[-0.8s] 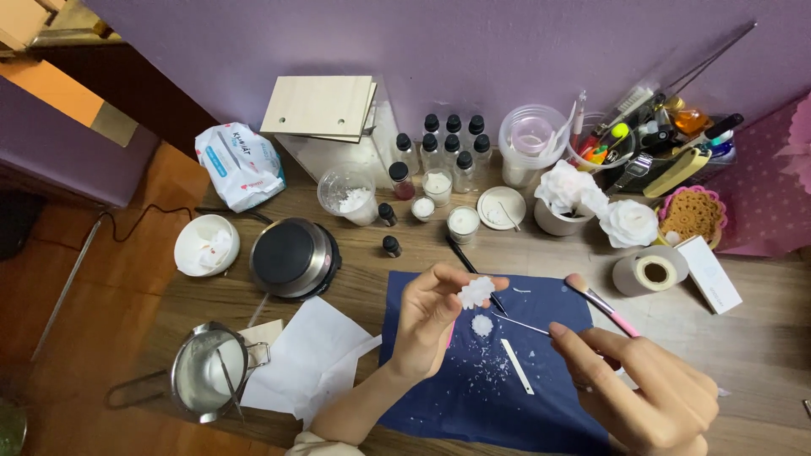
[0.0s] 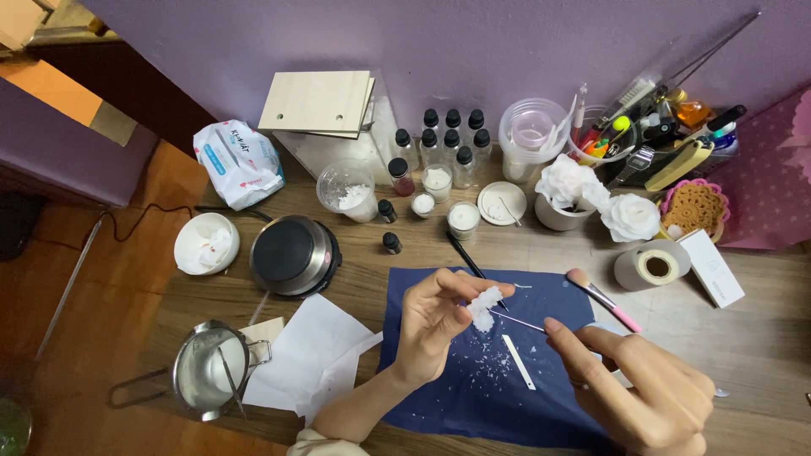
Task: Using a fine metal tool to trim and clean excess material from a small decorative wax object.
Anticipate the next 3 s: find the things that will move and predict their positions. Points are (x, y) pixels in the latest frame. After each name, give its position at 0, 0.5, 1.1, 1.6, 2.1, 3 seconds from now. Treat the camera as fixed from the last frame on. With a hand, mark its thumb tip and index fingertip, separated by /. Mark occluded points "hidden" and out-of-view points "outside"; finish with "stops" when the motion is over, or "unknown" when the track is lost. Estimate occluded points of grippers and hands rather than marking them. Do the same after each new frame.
small white wax flower: (485, 300) (486, 302) (482, 300) (477, 297) (471, 292) (474, 291)
thin metal carving tool: (531, 326) (531, 328) (527, 321) (521, 317) (516, 315) (514, 320)
left hand: (468, 309)/(478, 301) (470, 316)/(474, 312) (474, 318)/(470, 314) (472, 313)/(464, 314) (469, 307)/(466, 282) (473, 307)/(478, 292)
right hand: (582, 333)/(554, 323) (594, 335)/(553, 328) (577, 331)/(550, 318) (550, 327)/(539, 311) (544, 325)/(534, 312) (555, 341)/(531, 321)

